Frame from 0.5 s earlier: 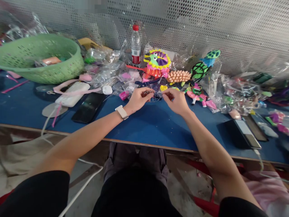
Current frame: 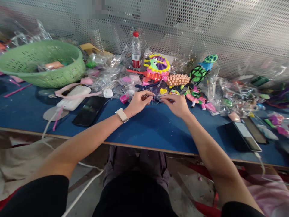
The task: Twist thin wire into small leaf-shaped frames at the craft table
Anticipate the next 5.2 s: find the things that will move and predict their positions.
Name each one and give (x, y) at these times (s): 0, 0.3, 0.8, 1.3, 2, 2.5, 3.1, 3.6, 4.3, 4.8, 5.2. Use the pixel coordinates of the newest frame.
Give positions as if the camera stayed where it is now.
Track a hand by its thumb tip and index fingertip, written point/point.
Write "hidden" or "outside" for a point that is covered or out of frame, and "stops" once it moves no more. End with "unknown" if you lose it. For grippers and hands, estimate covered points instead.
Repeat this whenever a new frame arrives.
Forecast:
small silver wire grid frame: (155, 100) (155, 99) (156, 100) (157, 102) (157, 101) (158, 95) stops
left hand: (155, 97)/(155, 97) (157, 98)/(154, 96) (159, 98)/(152, 99) (157, 100)/(154, 99) (158, 101)/(154, 100) (155, 96)/(151, 95) (156, 97)/(152, 97) (156, 95)/(153, 93) (156, 94)/(154, 92) (156, 92)/(154, 92) (155, 96)/(156, 91)
right hand: (160, 99)/(159, 101) (159, 99)/(158, 100) (159, 97)/(157, 99) (158, 94)/(156, 99) (159, 96)/(157, 100) (166, 91)/(166, 94) (165, 92)/(167, 96) (165, 93)/(165, 95) (165, 95)/(165, 98) (164, 94)/(165, 96) (166, 91)/(167, 95)

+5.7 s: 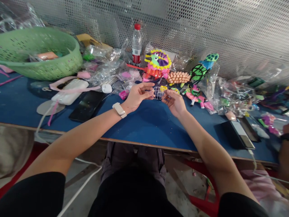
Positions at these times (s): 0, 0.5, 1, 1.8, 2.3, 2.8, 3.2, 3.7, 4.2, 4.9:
small silver wire grid frame: (158, 93) (155, 91) (156, 92) (157, 93) (158, 93) (156, 97) (157, 100) (158, 100) (157, 100) (157, 97)
left hand: (156, 93)/(154, 86) (153, 87)/(149, 86) (154, 89)/(150, 87) (149, 91)/(152, 91) (148, 92)/(150, 95) (150, 96)/(150, 99) (150, 98)/(152, 100) (149, 96)/(150, 99) (150, 96)/(151, 99) (150, 96)/(155, 95)
right hand: (164, 89)/(166, 92) (164, 90)/(163, 93) (164, 89)/(162, 93) (163, 88)/(162, 94) (162, 88)/(162, 93) (157, 93)/(158, 95) (157, 94)/(157, 94) (157, 95)/(156, 93) stops

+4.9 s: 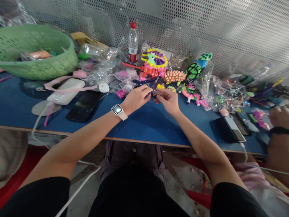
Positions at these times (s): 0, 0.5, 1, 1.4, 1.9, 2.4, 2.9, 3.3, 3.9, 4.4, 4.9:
small silver wire grid frame: (154, 96) (153, 97) (153, 99) (152, 102) (151, 103) (151, 104) (151, 102) (151, 102) (152, 102) (153, 104) (154, 104)
left hand: (148, 94)/(153, 93) (148, 98)/(151, 98) (154, 97)/(152, 98) (154, 98)/(151, 100) (159, 97)/(152, 100) (160, 96)/(152, 100) (155, 97)/(152, 100) (153, 98)/(152, 100) (153, 98)/(153, 100) (155, 100)/(154, 101) (157, 100)/(154, 101)
right hand: (154, 95)/(152, 91) (154, 95)/(153, 93) (153, 96)/(153, 92) (155, 93)/(157, 91) (153, 95)/(156, 94) (154, 95)/(153, 97) (156, 94)/(153, 96) (155, 97)/(153, 98) (155, 97)/(154, 98) stops

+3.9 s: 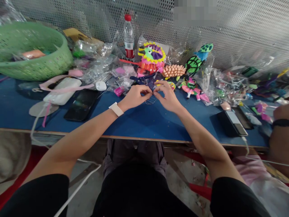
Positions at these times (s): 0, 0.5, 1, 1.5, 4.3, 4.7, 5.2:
small silver wire grid frame: (150, 99) (152, 101) (153, 101) (154, 102) (147, 86) (149, 86) (149, 92)
left hand: (151, 95)/(152, 97) (153, 96)/(152, 98) (155, 96)/(153, 97) (156, 98)/(153, 99) (147, 83)/(143, 85) (147, 83)/(144, 86) (151, 86)/(146, 87)
right hand: (153, 93)/(153, 95) (153, 94)/(155, 96) (153, 94)/(154, 96) (154, 97)/(153, 98) (130, 104)/(131, 102) (153, 81)/(153, 80) (149, 85)/(149, 89)

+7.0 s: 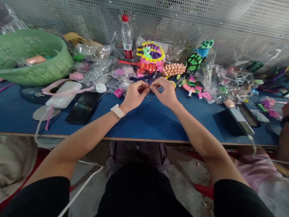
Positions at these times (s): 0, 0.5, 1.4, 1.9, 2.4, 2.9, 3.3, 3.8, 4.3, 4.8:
small silver wire grid frame: (149, 95) (150, 97) (149, 96) (150, 94) (153, 96) (154, 97) (155, 97) (155, 97) (150, 82) (152, 78)
left hand: (151, 88)/(148, 90) (152, 90)/(149, 93) (151, 88)/(148, 93) (151, 88)/(149, 91) (148, 89)/(148, 92) (147, 94)/(147, 98) (149, 94)/(148, 98) (152, 94)/(149, 96) (148, 79)/(143, 85) (147, 81)/(142, 84)
right hand: (149, 86)/(149, 88) (150, 88)/(147, 90) (149, 87)/(145, 86) (149, 86)/(150, 81) (147, 88)/(149, 89) (147, 90)/(146, 91) (147, 91)/(147, 91) (150, 91)/(148, 90) (152, 85)/(151, 80) (159, 77)/(157, 75)

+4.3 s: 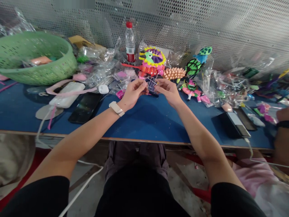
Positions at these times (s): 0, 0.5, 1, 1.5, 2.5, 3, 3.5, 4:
small silver wire grid frame: (152, 84) (153, 81) (151, 88) (151, 90) (150, 95) (149, 93) stops
left hand: (150, 82)/(145, 87) (149, 84)/(144, 87) (151, 99)/(150, 86) (151, 98)/(151, 90) (157, 92)/(152, 94) (156, 92)/(151, 94) (152, 92)/(149, 94) (149, 90)/(150, 88)
right hand: (154, 88)/(153, 83) (161, 80)/(158, 79) (157, 83)/(156, 83) (155, 84)/(152, 86) (151, 88)/(150, 89) (150, 88)/(148, 89) (150, 89)/(148, 90) (151, 90)/(152, 86)

